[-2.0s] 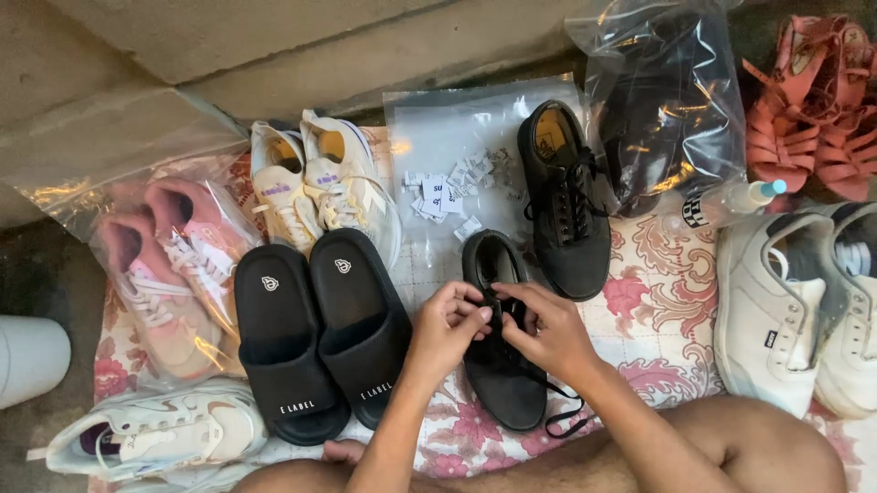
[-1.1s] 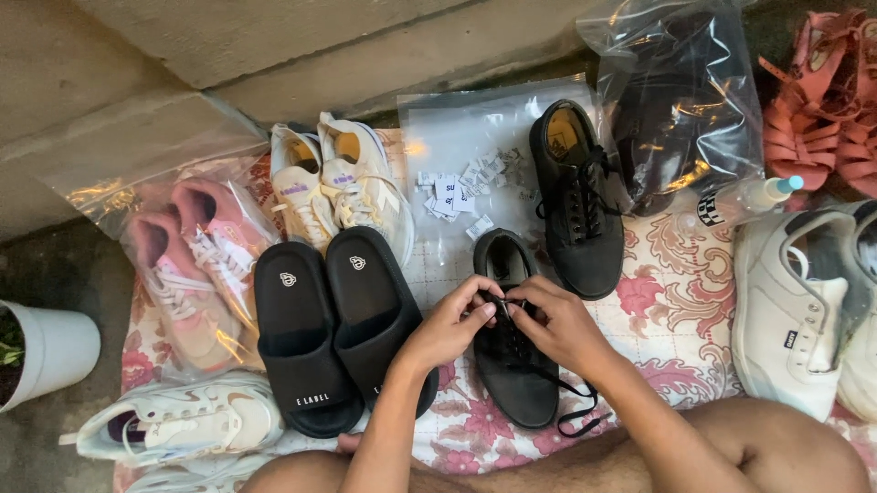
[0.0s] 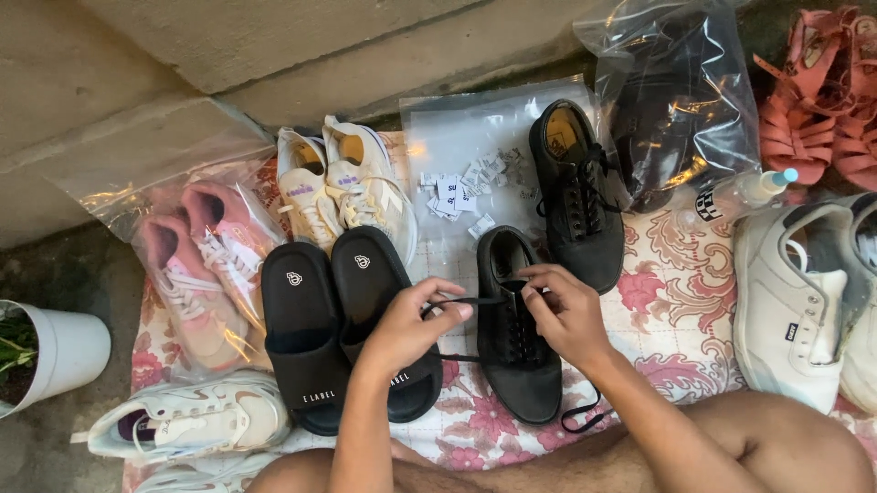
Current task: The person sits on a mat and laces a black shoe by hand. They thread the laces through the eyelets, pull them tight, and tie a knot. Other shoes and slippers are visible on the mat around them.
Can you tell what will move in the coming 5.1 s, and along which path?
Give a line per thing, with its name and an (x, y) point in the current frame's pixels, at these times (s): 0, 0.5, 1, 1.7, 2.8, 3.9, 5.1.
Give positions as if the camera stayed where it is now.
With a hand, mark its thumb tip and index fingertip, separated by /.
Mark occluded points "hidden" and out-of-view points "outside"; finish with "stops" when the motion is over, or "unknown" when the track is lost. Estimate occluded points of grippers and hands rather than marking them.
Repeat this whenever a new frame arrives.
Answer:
left hand: (467, 316)/(467, 296) (464, 307)/(463, 326) (376, 257)/(391, 231) (389, 266)/(357, 247) (413, 260)/(401, 242) (495, 301)/(497, 286) (496, 286)/(487, 288)
right hand: (532, 286)/(523, 295) (554, 267)/(547, 272) (555, 266)/(546, 272) (565, 260)/(556, 263) (632, 235)/(621, 237) (538, 283)/(530, 266) (536, 272)/(528, 286)

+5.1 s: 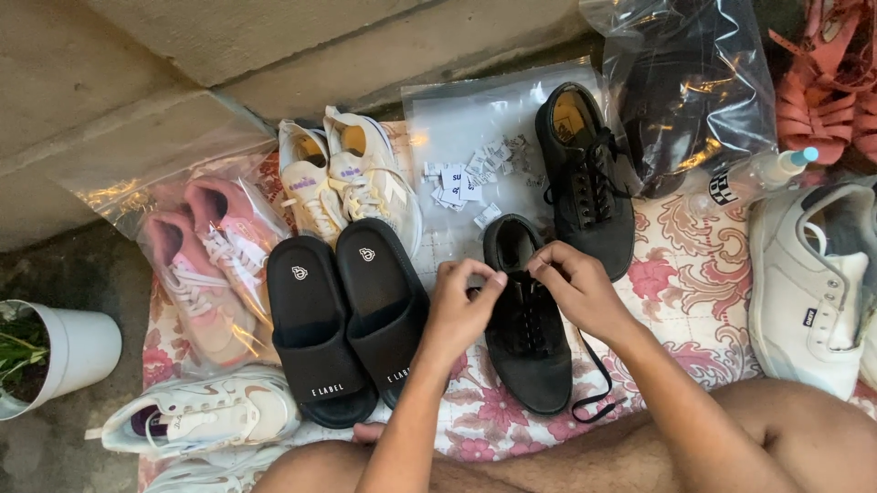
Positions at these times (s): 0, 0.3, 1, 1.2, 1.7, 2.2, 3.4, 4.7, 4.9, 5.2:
black shoelace: (518, 279) (519, 288) (526, 286) (527, 284) (527, 283) (527, 283) (527, 285) (519, 302) (514, 305) (510, 304)
left hand: (501, 278)/(493, 280) (454, 254)/(456, 252) (483, 269)/(486, 262) (471, 261)/(469, 246) (489, 274)/(476, 247) (492, 279)/(481, 254) (496, 287)/(501, 271) (494, 289)/(497, 299) (492, 288)/(496, 300) (485, 289)/(490, 299)
right hand: (543, 263)/(535, 278) (550, 251)/(555, 260) (592, 227)/(593, 240) (594, 227)/(592, 241) (611, 219)/(605, 233) (615, 218)/(607, 234) (606, 219)/(601, 234) (531, 295)/(524, 286) (520, 293)/(523, 281) (514, 297)/(522, 291)

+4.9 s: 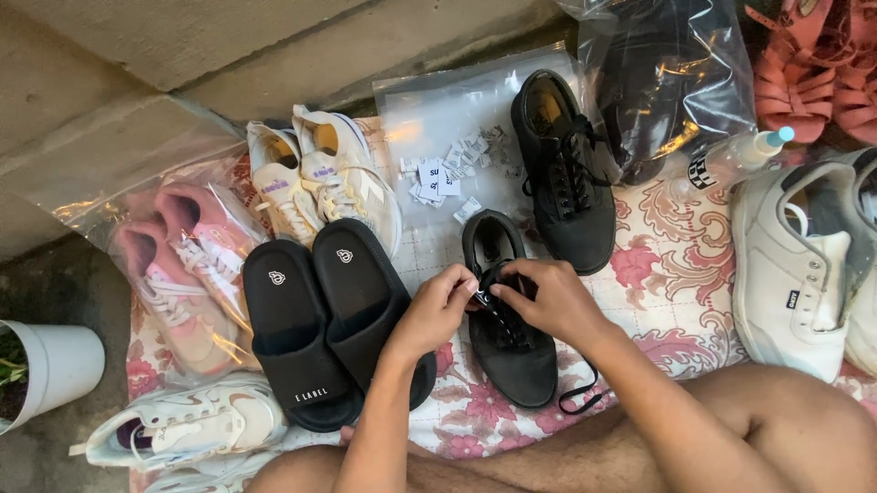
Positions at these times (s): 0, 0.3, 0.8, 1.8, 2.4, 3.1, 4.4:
black shoelace: (496, 299) (492, 298) (484, 293) (509, 285) (529, 274) (532, 266) (537, 283)
left hand: (473, 282)/(478, 294) (466, 284)/(473, 294) (471, 281)/(478, 288) (474, 278)/(478, 290) (475, 276)/(478, 285) (483, 271)/(495, 267) (480, 259)/(496, 263)
right hand: (502, 286)/(504, 274) (496, 290)/(504, 284) (485, 285)/(495, 289) (520, 256)/(522, 266) (572, 221)/(572, 230) (608, 199)/(605, 208) (575, 263)/(577, 258)

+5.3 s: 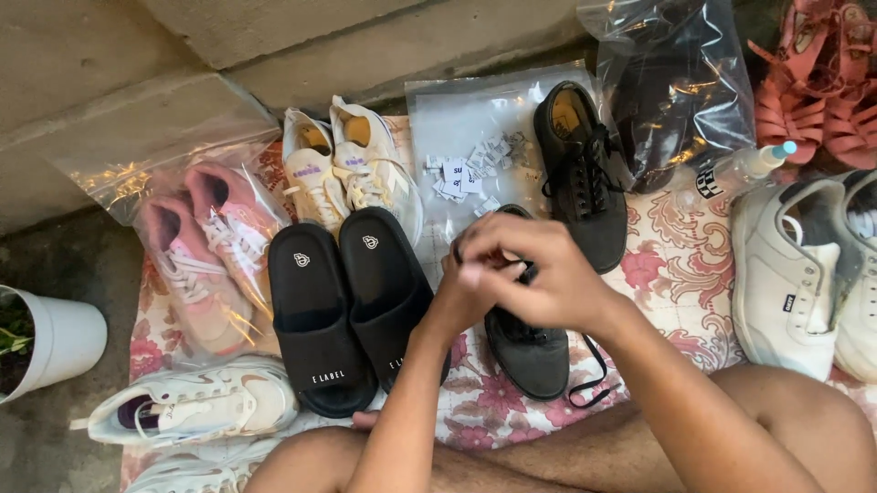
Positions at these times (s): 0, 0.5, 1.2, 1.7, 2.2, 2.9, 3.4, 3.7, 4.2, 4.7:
black shoelace: (528, 329) (536, 347) (523, 301) (521, 310) (527, 323) (540, 365) (551, 421) (555, 420) (507, 342) (485, 310)
left hand: (512, 269)/(504, 262) (503, 368)/(525, 372) (516, 302)/(511, 308) (495, 314)/(495, 324) (509, 318)/(513, 332) (537, 389)/(534, 402) (533, 464)/(552, 433) (527, 368)/(544, 317) (449, 302)/(469, 280) (413, 274)/(425, 255)
right hand: (462, 269)/(458, 266) (560, 371)/(554, 371) (531, 296)/(532, 298) (549, 322)/(542, 316) (549, 329)/(542, 337) (543, 364)/(531, 390) (570, 387)/(559, 401) (573, 418)/(553, 432) (559, 395)/(548, 420) (562, 360)/(563, 381)

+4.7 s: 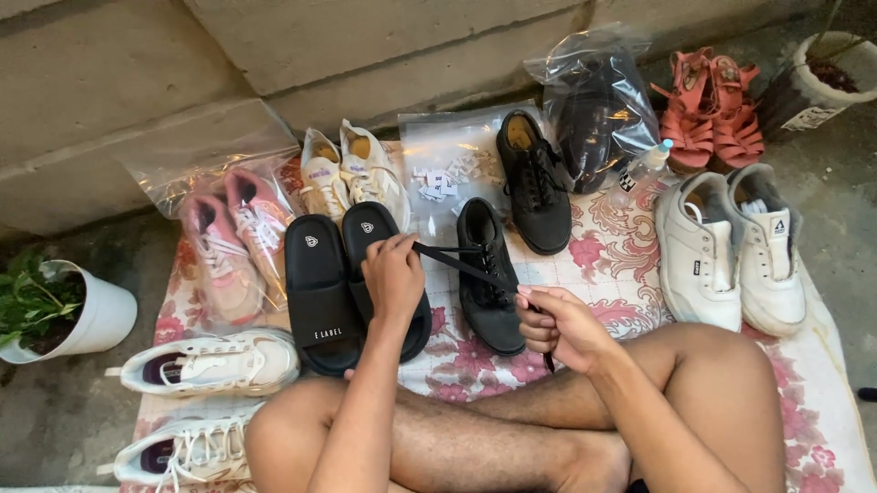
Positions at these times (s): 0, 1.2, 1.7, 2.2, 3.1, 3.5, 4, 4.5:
black shoelace: (466, 267) (506, 287) (513, 314) (508, 299) (488, 260) (474, 251) (472, 258) (504, 258)
left hand: (412, 250)/(421, 238) (491, 343)/(498, 338) (580, 416)/(574, 407) (471, 320)/(478, 321) (495, 258)/(498, 233) (449, 238)/(458, 231) (439, 230)/(440, 224) (493, 251)/(506, 230)
right hand: (522, 291)/(523, 305) (514, 250)/(502, 273) (493, 266)/(489, 282) (493, 256)/(487, 272) (487, 256)/(481, 283) (489, 258)/(481, 277) (511, 280)/(507, 298) (515, 253)/(510, 269)

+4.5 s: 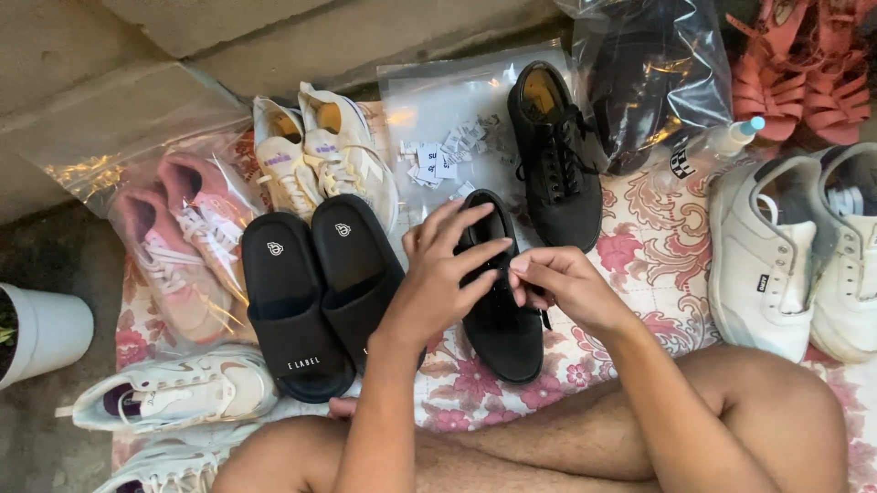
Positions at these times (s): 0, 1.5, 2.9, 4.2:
black shoelace: (507, 277) (471, 250) (482, 248) (500, 265)
left hand: (492, 271)/(511, 244) (418, 211)/(427, 202) (438, 308)/(438, 280) (487, 259)/(493, 251)
right hand: (522, 266)/(515, 288) (506, 267)/(502, 283) (531, 246)/(514, 264) (503, 276)/(514, 269)

